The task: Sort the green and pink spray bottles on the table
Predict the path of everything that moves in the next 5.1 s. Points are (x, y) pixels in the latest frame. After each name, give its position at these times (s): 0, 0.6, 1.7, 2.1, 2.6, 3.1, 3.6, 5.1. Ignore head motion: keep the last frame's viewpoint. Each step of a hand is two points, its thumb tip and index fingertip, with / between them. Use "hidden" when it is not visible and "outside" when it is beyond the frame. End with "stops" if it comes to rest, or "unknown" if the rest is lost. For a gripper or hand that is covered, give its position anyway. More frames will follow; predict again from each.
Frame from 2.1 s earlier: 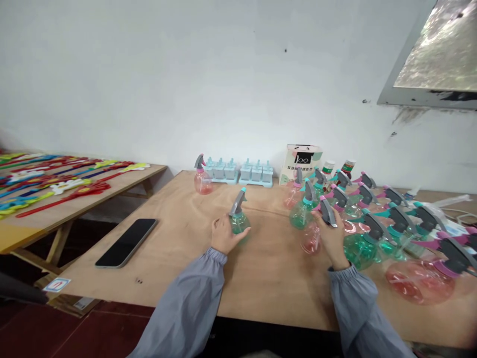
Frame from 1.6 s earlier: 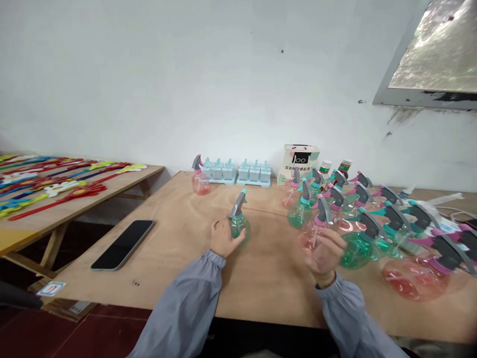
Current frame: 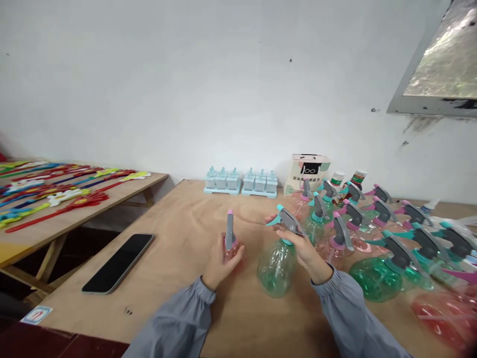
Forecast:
green spray bottle: (277, 261) (276, 266) (274, 270) (322, 305) (330, 303) (337, 301) (332, 295) (332, 295)
pink spray bottle: (232, 249) (234, 256) (233, 256) (234, 257) (236, 260) (243, 272) (255, 288) (226, 263)
left hand: (239, 245)/(234, 239) (240, 247)/(235, 243) (239, 248)/(235, 243) (241, 249)/(234, 242) (240, 244)/(227, 222) (246, 237)/(249, 217) (252, 237)/(259, 232) (238, 230)/(234, 210)
right hand: (275, 229)/(270, 218) (285, 216)/(280, 226) (279, 225)/(277, 237) (314, 272)/(308, 258) unknown

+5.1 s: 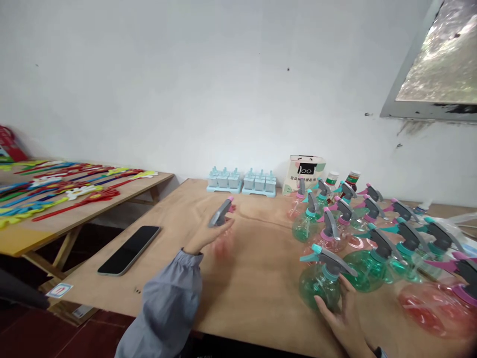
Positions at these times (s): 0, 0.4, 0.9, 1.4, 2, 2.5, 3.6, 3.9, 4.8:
green spray bottle: (321, 282) (320, 281) (318, 283) (304, 285) (264, 257) (249, 256) (247, 262) (244, 265) (191, 210)
pink spray bottle: (223, 238) (205, 232) (204, 210) (204, 192) stops
pink spray bottle: (324, 239) (324, 239) (324, 239) (324, 239) (324, 239) (319, 248) (283, 251) stops
left hand: (235, 220)/(233, 203) (207, 218)/(205, 213) unknown
right hand: (316, 294)/(335, 274) (317, 295)/(334, 274) (312, 293)/(327, 276) (297, 298)/(316, 275) (275, 269)/(282, 247) (316, 237)/(332, 228) (281, 240)/(285, 232) (281, 241)/(286, 234) unknown

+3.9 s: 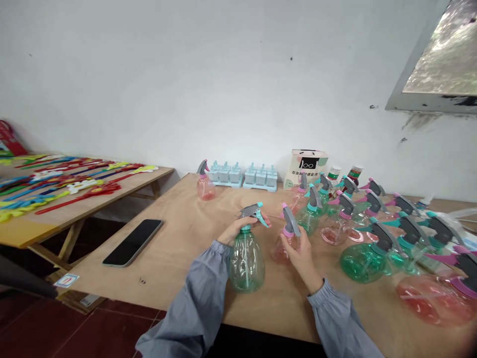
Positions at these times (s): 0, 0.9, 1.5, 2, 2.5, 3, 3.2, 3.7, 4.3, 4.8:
green spray bottle: (246, 257) (193, 204) (193, 198) stops
pink spray bottle: (284, 245) (286, 243) (287, 242) (264, 244) (256, 248) (258, 244) (255, 248) (260, 242) (180, 223) (177, 216)
green spray bottle: (308, 218) (308, 218) (308, 218) (308, 218) (305, 218) (296, 229) stops
left hand: (257, 219)/(262, 218) (198, 186)/(195, 186) (184, 183)/(158, 177) (280, 221)/(272, 203) (258, 209)/(257, 218) (259, 211)/(258, 212) (259, 212)/(258, 215) (258, 210)/(260, 212) (187, 199)/(181, 194) (180, 193)/(177, 192)

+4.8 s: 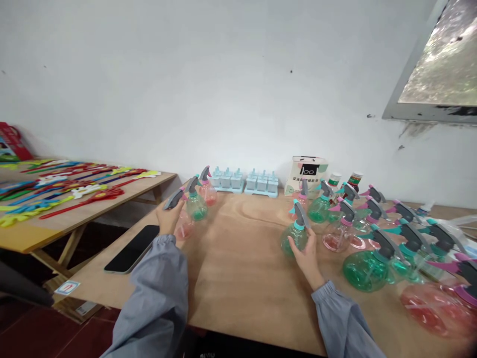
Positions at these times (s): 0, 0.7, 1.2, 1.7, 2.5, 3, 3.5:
green spray bottle: (294, 237) (281, 242) (263, 248) (261, 255) (267, 255) (266, 256) (175, 253)
pink spray bottle: (300, 202) (300, 202) (302, 206) (300, 228) (296, 241) stops
left hand: (184, 199)/(180, 198) (261, 238)/(247, 207) (260, 221)/(262, 214) (257, 224)/(261, 213) (262, 223)/(264, 220) (264, 223)/(267, 219) (177, 226)/(170, 224)
right hand: (291, 237)/(304, 227) (274, 244)/(287, 230) (296, 207)/(310, 198) (290, 222)/(297, 220) (287, 237)/(294, 230) stops

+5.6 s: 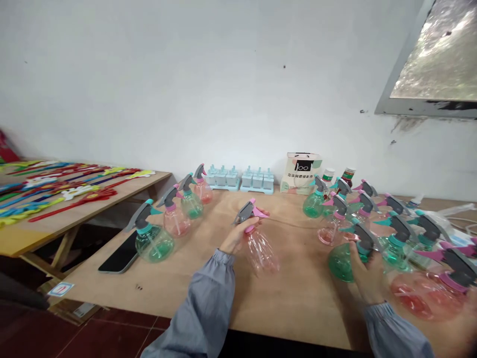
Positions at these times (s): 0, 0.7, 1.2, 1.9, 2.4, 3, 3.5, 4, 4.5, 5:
pink spray bottle: (260, 247) (262, 245) (260, 251) (242, 237) (231, 222) (219, 188) stops
dark green spray bottle: (347, 258) (292, 232) (291, 232) (291, 231) (291, 232) (290, 232) (277, 229) (258, 239) (256, 246) (254, 247)
pale pink spray bottle: (332, 227) (332, 227) (332, 227) (332, 227) (332, 227) (332, 227) (332, 227) (332, 227) (316, 227) (299, 230)
left hand: (261, 217)/(263, 208) (256, 219)/(260, 214) (259, 223)/(263, 219) (251, 218)/(252, 211) (239, 221)/(228, 211) (230, 187)/(216, 182) (285, 229)/(270, 198) (256, 217)/(257, 206) (255, 212)/(255, 212) (253, 210)/(254, 214)
right hand: (349, 240)/(354, 241) (285, 227)/(298, 219) (286, 227)/(297, 221) (285, 227)/(297, 221) (286, 227)/(297, 221) (287, 231)/(296, 220) (273, 237)/(282, 220) (338, 224)/(358, 216) (309, 223)/(326, 216) (294, 229)/(307, 219)

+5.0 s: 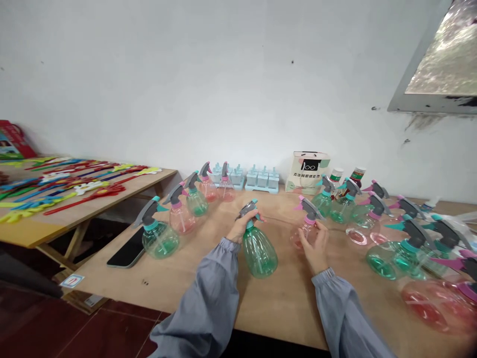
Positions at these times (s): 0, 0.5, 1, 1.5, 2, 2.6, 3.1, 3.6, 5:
dark green spray bottle: (259, 248) (258, 246) (230, 227) (226, 213) (222, 200) stops
pale pink spray bottle: (305, 232) (302, 233) (303, 234) (302, 235) (300, 236) (263, 233) (261, 243) (261, 247) (247, 239)
green spray bottle: (323, 201) (323, 201) (323, 201) (323, 201) (323, 201) (323, 201) (316, 205) (297, 232) (297, 232)
left hand: (259, 210)/(259, 213) (259, 209)/(261, 213) (241, 203)/(238, 201) unknown
right hand: (300, 230)/(314, 221) (298, 232)/(311, 222) (298, 232)/(310, 221) (297, 232)/(309, 222) (297, 233)/(308, 222) (306, 221)/(316, 212) (308, 206)/(325, 202) (289, 237)/(306, 225) (289, 237)/(306, 225)

